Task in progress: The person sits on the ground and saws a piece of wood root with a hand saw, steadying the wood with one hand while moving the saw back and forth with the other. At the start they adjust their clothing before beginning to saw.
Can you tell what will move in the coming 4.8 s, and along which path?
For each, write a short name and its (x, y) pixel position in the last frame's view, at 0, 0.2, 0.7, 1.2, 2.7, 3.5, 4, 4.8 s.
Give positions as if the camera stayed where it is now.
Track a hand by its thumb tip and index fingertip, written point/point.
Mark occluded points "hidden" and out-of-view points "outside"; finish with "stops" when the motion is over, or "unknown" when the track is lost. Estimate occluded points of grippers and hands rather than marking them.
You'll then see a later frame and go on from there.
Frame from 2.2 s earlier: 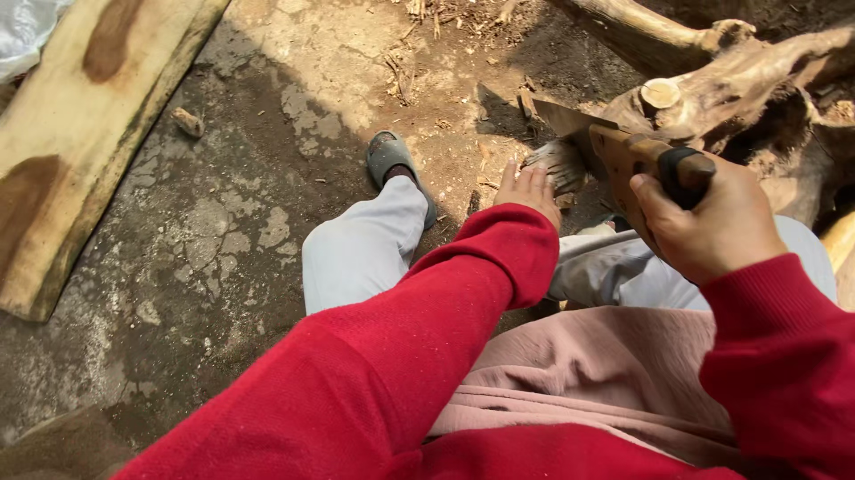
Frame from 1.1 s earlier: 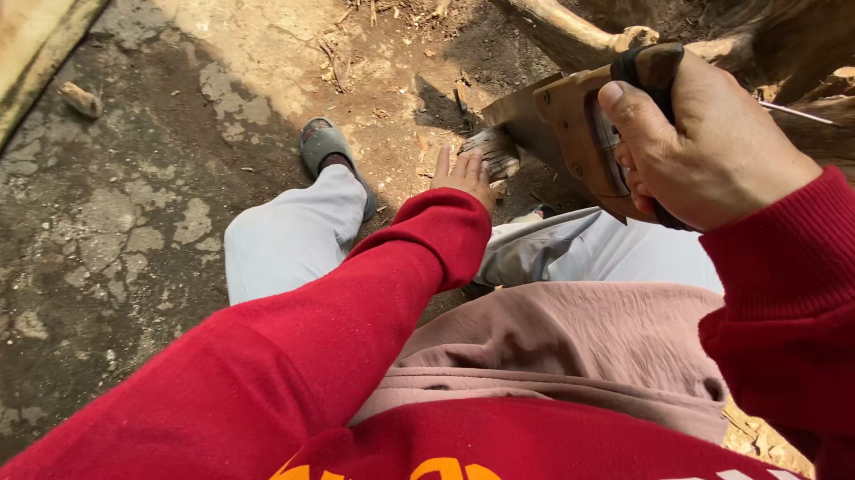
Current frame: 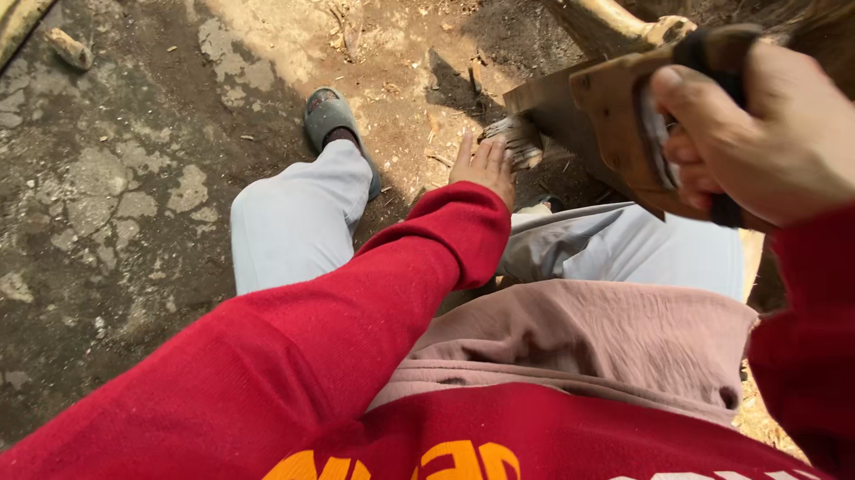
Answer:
hand saw with wooden handle: (604, 120) (596, 102) (611, 109) (624, 119) (547, 106) (588, 99) (576, 119) (513, 97)
left hand: (507, 176)/(507, 145) (507, 176)/(511, 146) (507, 176)/(505, 147) (510, 172)/(511, 141) (502, 174)/(498, 140) (504, 169)/(499, 134) (504, 171)/(496, 138) (480, 174)/(479, 142)
right hand: (675, 88)/(675, 120) (643, 60)/(643, 93) (670, 60)/(672, 100) (703, 75)/(701, 115) (564, 76)/(568, 86) (642, 54)/(652, 89) (622, 89)/(633, 122) (522, 94)/(536, 85)

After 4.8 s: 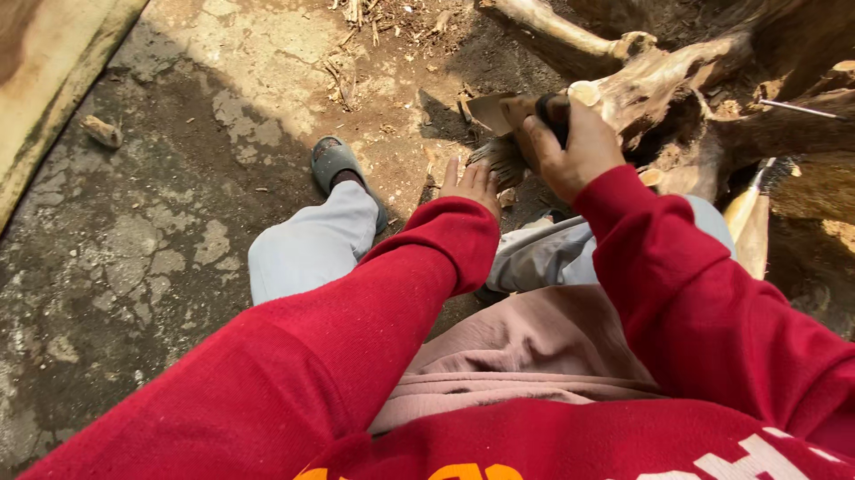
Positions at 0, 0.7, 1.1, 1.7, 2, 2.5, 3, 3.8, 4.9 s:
hand saw with wooden handle: (518, 120) (524, 136) (544, 165) (534, 153) (590, 231) (581, 217) (558, 179) (562, 162) (576, 167)
left hand: (494, 197)/(490, 168) (491, 200)/(488, 171) (481, 197)/(483, 171) (473, 204)/(477, 175) (470, 209)/(479, 179) (478, 204)/(483, 174) (480, 200)/(482, 175) (480, 207)/(487, 174) (488, 205)/(494, 176)
right hand: (527, 117)/(540, 108) (538, 145)/(552, 133) (555, 189)/(570, 188) (541, 176)/(558, 176) (618, 281)/(625, 282) (603, 262)/(610, 253) (576, 214)/(576, 180) (578, 181)/(575, 167) (613, 187)/(615, 200)

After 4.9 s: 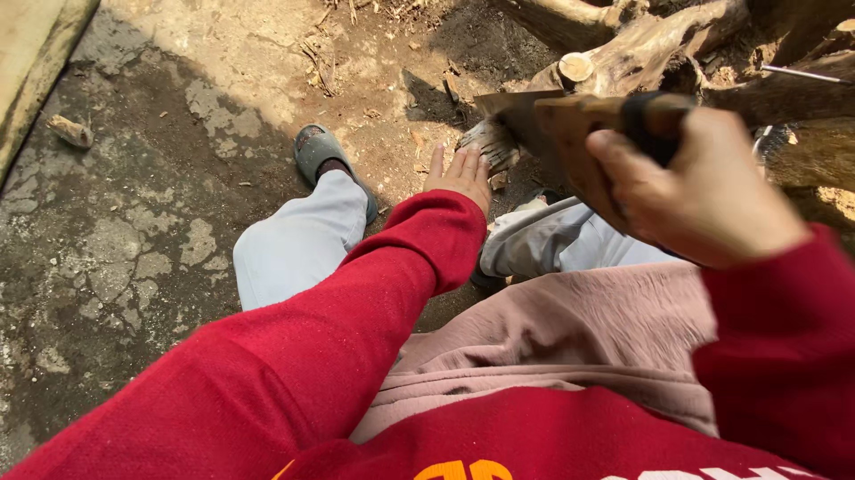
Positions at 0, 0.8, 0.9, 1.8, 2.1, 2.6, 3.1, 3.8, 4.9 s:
hand saw with wooden handle: (568, 136) (522, 111) (569, 157) (531, 131) (575, 172) (558, 163) (539, 147) (584, 195) (592, 175)
right hand: (609, 156)/(611, 171) (528, 129)/(534, 120) (597, 190)/(583, 161) (543, 147)/(551, 146) (616, 224)/(610, 185) (585, 211)/(584, 174) (559, 189)/(561, 154) (616, 245)/(621, 229) (640, 222)/(632, 179)

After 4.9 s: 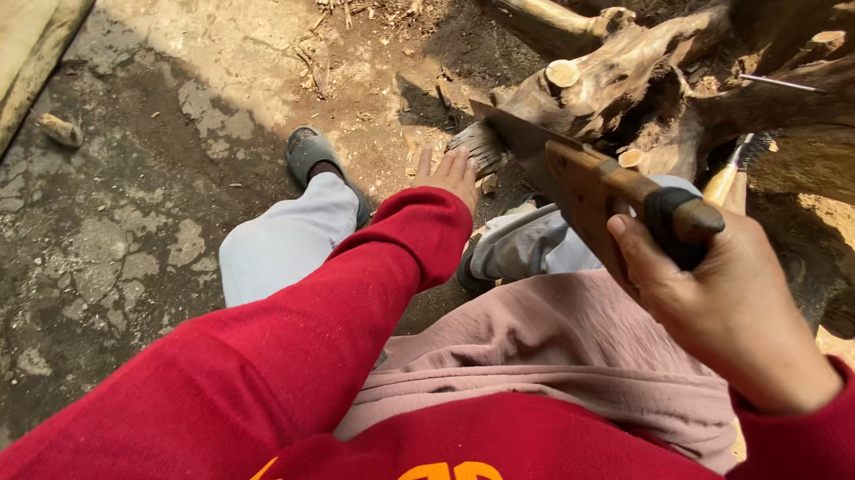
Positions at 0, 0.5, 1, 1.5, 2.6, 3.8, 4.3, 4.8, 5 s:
hand saw with wooden handle: (577, 180) (557, 154) (522, 128) (509, 109) (506, 109) (516, 122) (500, 103) (507, 94) (578, 100)
left hand: (469, 184)/(470, 158) (471, 182)/(470, 155) (473, 182)/(473, 156) (480, 177)/(476, 148) (485, 186)/(486, 151) (477, 171)/(471, 145) (479, 168)/(472, 141) stops
right hand: (622, 226)/(615, 184) (592, 182)/(580, 153) (536, 133)/(537, 132) (519, 108)/(527, 117) (507, 108)/(517, 121) (535, 112)/(547, 137) (511, 62)/(526, 100) (517, 45)/(531, 81) (617, 36)/(612, 84)

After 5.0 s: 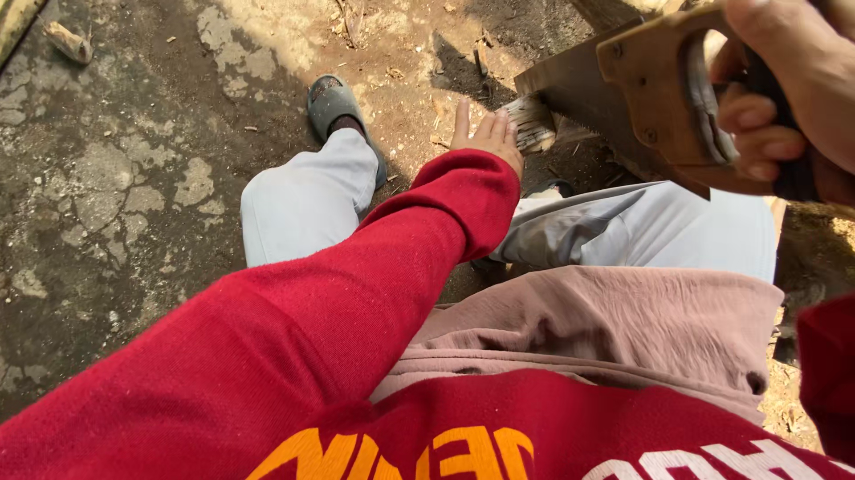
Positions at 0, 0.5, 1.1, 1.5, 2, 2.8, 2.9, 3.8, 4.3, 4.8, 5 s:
hand saw with wooden handle: (639, 93) (600, 98) (623, 104) (568, 78) (553, 76) (633, 106) (616, 96) (583, 100) (561, 101) (556, 96) (629, 174)
right hand: (700, 28)/(679, 81) (661, 42)/(659, 99) (703, 48)/(689, 115) (598, 6)/(604, 58) (565, 24)/(577, 72) (716, 41)/(704, 104) (671, 44)/(665, 103) (626, 59)/(626, 105) (588, 71)/(592, 112) (583, 83)/(584, 119) (694, 190)/(672, 231)

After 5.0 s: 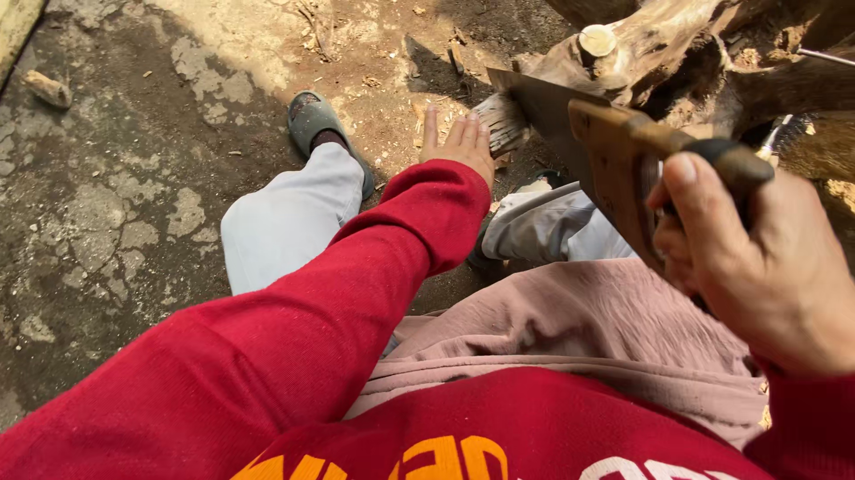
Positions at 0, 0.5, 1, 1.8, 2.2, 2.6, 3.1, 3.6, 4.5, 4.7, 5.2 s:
hand saw with wooden handle: (604, 153) (585, 158) (566, 144) (584, 104) (592, 137) (523, 87) (606, 117) (530, 60) (562, 54) (521, 53) (525, 54)
left hand: (486, 152)/(481, 121) (477, 151)/(475, 124) (472, 148)/(472, 122) (478, 145)/(479, 118) (482, 149)/(482, 122) (443, 211)/(455, 149) (320, 239)/(307, 197) (335, 228)/(309, 186) (318, 212)/(290, 187) (317, 208)/(289, 185) (318, 204)/(287, 180)
right hand: (671, 162)/(655, 207) (626, 189)/(614, 205) (585, 176)/(578, 150) (617, 89)/(620, 121) (615, 163)/(608, 149) (526, 100)/(519, 87) (664, 117)/(671, 157) (542, 25)/(543, 36) (591, 10)/(601, 44) (533, 17)/(547, 43) (541, 21)/(553, 38)

